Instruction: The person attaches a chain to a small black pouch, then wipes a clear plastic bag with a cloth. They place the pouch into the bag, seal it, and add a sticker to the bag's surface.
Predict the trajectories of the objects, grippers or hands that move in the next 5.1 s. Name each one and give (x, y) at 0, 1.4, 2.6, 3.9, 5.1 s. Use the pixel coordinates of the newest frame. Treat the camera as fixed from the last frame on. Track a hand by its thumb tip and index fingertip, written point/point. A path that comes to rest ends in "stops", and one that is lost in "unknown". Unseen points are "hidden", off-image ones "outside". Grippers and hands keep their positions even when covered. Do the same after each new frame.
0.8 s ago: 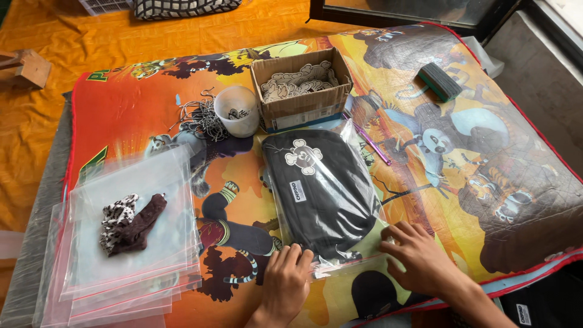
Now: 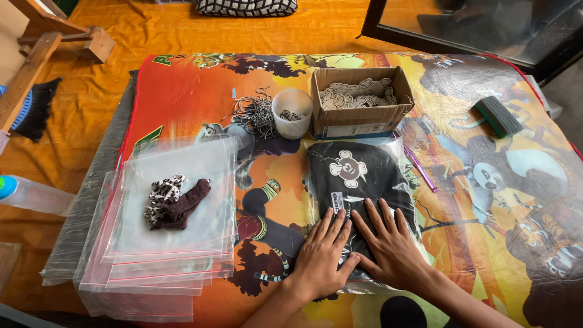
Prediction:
white NAWRI sticker: hidden (288, 98) (286, 90) hidden (370, 210)
left hand: (359, 256)/(351, 218) (315, 209)/(321, 200) (315, 210)/(319, 203) (363, 300)/(376, 268) (348, 282)/(353, 259)
right hand: (350, 256)/(353, 212) (308, 90)/(293, 86) (309, 89)/(305, 97) (444, 282)/(438, 278) (438, 314)/(441, 314)

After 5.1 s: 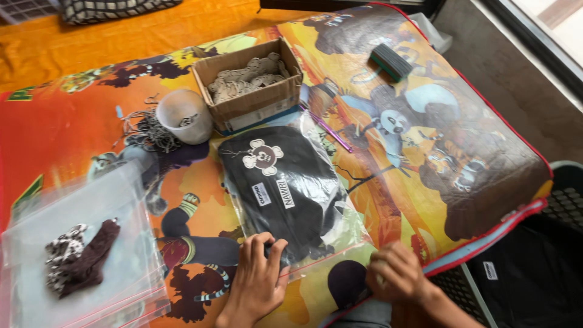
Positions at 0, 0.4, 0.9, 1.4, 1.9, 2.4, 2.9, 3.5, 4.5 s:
right hand: (367, 269)/(370, 267) (371, 242)/(368, 239) (373, 239)/(372, 235) (364, 241)/(369, 241) (360, 240)/(363, 236) (358, 242)/(362, 244) (355, 241)/(359, 244) (345, 245)/(349, 244) (336, 249)/(341, 250)

